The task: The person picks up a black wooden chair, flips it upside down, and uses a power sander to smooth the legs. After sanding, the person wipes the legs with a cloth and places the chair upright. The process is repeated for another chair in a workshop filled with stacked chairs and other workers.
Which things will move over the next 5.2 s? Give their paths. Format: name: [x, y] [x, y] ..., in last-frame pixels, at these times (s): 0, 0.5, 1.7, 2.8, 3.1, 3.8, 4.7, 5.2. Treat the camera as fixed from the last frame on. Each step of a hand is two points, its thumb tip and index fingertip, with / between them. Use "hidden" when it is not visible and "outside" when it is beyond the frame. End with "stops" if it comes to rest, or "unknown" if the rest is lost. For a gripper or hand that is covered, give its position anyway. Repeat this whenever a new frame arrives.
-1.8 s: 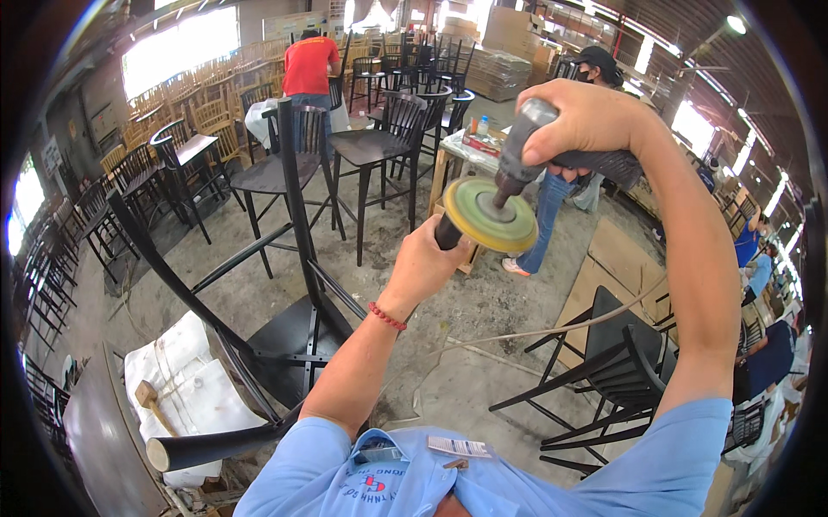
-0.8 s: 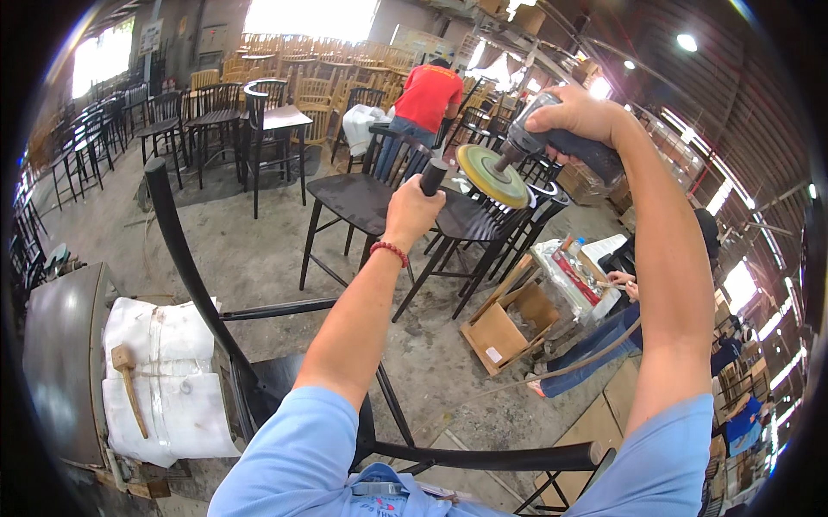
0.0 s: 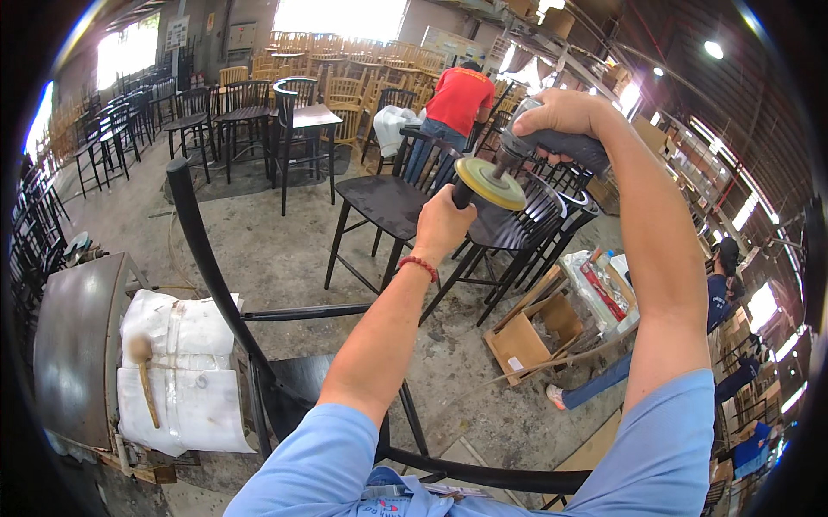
power sander with yellow disc: [523, 154] [532, 158] [205, 118] [212, 106] [195, 122] [210, 119] [198, 111] [201, 112]
black wooden bar chair: [310, 385] [317, 386] [269, 426] [261, 423] [264, 419] [274, 418] [284, 416] [287, 413]
left hand: [471, 204]/[460, 200] [477, 209]/[465, 205] [222, 204]/[223, 203] stops
right hand: [520, 132]/[527, 127] [528, 139]/[536, 135] [179, 83]/[225, 68] [184, 88]/[230, 71] [172, 97]/[215, 84] [181, 94]/[219, 77] stops

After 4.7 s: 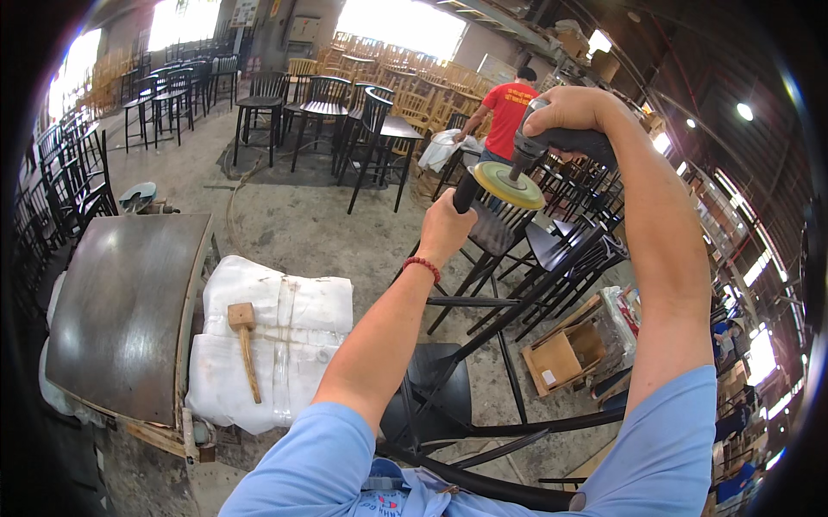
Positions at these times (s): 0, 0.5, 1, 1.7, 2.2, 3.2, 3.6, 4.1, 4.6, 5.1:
power sander with yellow disc: [536, 153] [534, 153] [541, 158] [529, 152] [688, 209] outside [324, 437] [275, 326] [284, 318] [284, 318]
white wrapped tube applicator: [189, 433] [189, 433] [189, 433] [189, 433] [189, 433] [189, 433] [186, 435] [190, 430] [337, 498] [647, 478]
left hand: [473, 209]/[462, 205] [472, 209]/[462, 205] [471, 209]/[462, 203] [468, 210]/[458, 206] [466, 209]/[456, 205] [258, 500]/[256, 497] [203, 453]/[193, 454] [205, 450]/[202, 453] [339, 503]/[331, 492] [561, 498]/[556, 468]
right hand: [529, 132]/[534, 133] [530, 131]/[536, 133] [535, 137]/[542, 137] [527, 133]/[535, 131] [689, 200]/[694, 194] outside [330, 430]/[328, 418] [284, 322]/[297, 316] [340, 506]/[345, 487] [631, 485]/[635, 472]

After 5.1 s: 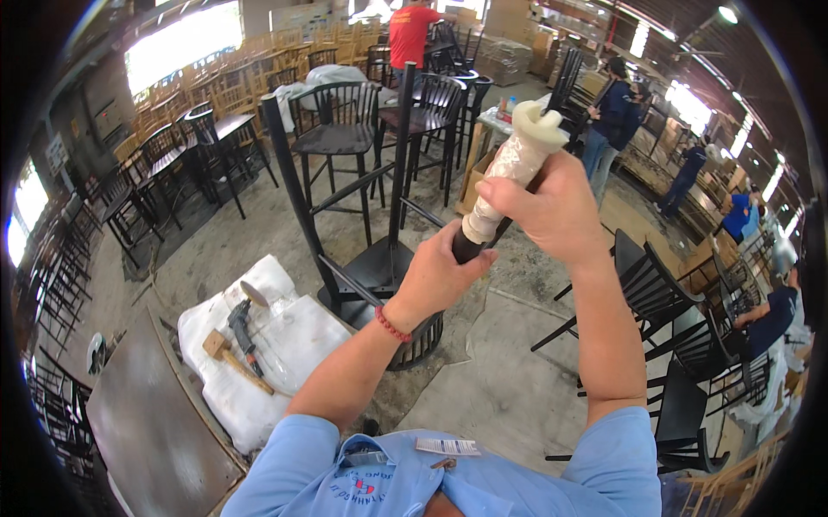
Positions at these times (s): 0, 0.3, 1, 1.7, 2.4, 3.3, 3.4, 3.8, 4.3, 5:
black wooden bar chair: [378, 274] [377, 273] [384, 278] [390, 270] [401, 266] [397, 268] [392, 270] [391, 269] [388, 274] [388, 280]
white wrapped tube applicator: [515, 168] [521, 157] [546, 191] [613, 134] [583, 115] [448, 39] [426, 38] [408, 42] [415, 46] [247, 77]
left hand: [496, 256]/[476, 239] [495, 259]/[477, 245] [495, 267]/[479, 253] [492, 279]/[477, 265] [475, 306]/[468, 274] [495, 291]/[481, 273] [500, 288]/[485, 274] [502, 280]/[486, 275] [500, 281]/[485, 274] [496, 284]/[485, 274]
right hand: [495, 180]/[503, 174] [493, 176]/[506, 163] [523, 189]/[537, 172] [595, 130]/[599, 133] [572, 118]/[575, 121] [441, 37]/[449, 39] [418, 34]/[426, 34] [405, 39]/[413, 37] [410, 43]/[417, 44] [248, 74]/[253, 67]

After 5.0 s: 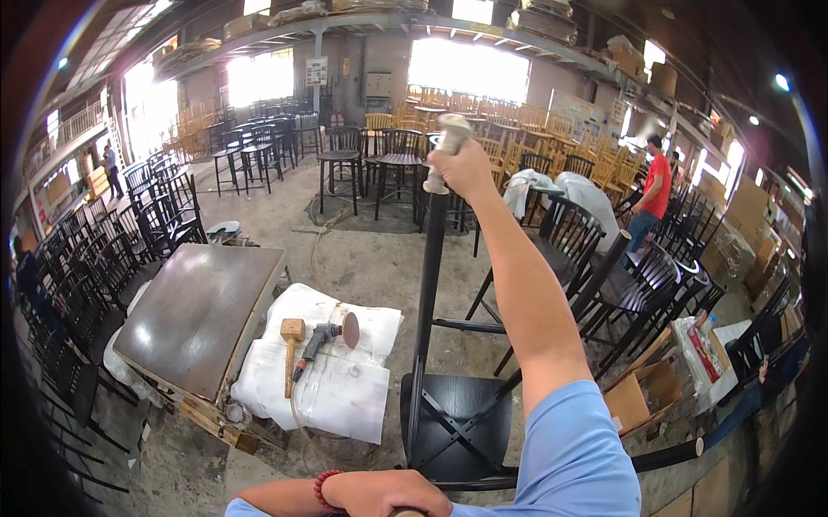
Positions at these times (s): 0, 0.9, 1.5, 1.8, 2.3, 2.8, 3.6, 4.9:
black wooden bar chair: [462, 419] [462, 424] [462, 424] [462, 424] [462, 424] [462, 424] [462, 490] hidden
white wrapped tube applicator: [445, 153] [428, 217] [253, 397] [232, 412] [225, 404] hidden hidden hidden
left hand: outside [371, 408]/[412, 408] [261, 406]/[257, 404] [235, 419]/[226, 419] [237, 411]/[212, 407] outside/[467, 508] [585, 487]/[589, 480] outside
right hand: [437, 152]/[452, 146] [415, 226]/[419, 205] [456, 391]/[461, 369] [510, 468]/[516, 460] outside outside outside unknown

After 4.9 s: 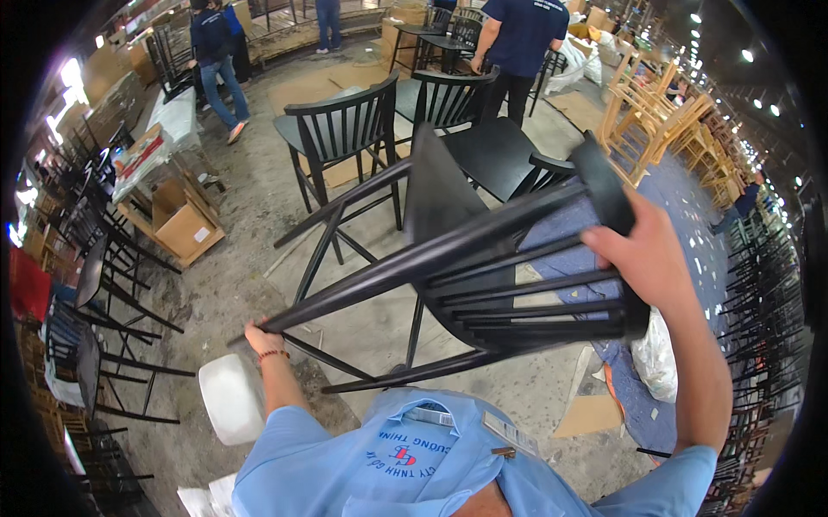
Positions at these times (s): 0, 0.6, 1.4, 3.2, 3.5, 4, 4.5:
black wooden bar chair: [446, 239] [393, 202] [409, 212] stops
black wooden bar chair: hidden hidden hidden [697, 494] [697, 492] [719, 455] [714, 425]
left hand: [244, 317]/[252, 317] [369, 279]/[383, 270] [428, 301]/[431, 308] [736, 459]/[738, 447] [732, 453]/[733, 448] [699, 410]/[695, 412] [712, 375]/[710, 376]
right hand: [596, 236]/[602, 222] [394, 257]/[393, 234] [505, 322]/[507, 303] [629, 506]/[624, 506] outside [693, 496]/[690, 500] [697, 479]/[691, 488]

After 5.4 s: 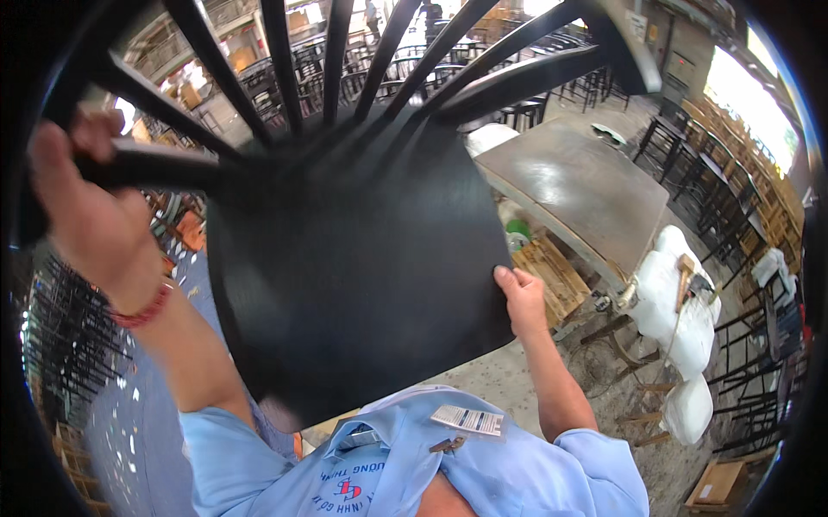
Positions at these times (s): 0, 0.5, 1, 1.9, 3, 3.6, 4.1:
black wooden bar chair: [362, 258] [556, 155] [550, 60] [609, 77] [620, 47] [632, 52] [627, 41]
right hand: [500, 270]/[502, 289] [709, 250]/[696, 247] [706, 101]/[725, 104] [659, 84]/[665, 92] [689, 41]/[690, 48] [687, 38]/[689, 42] [683, 36]/[679, 33]

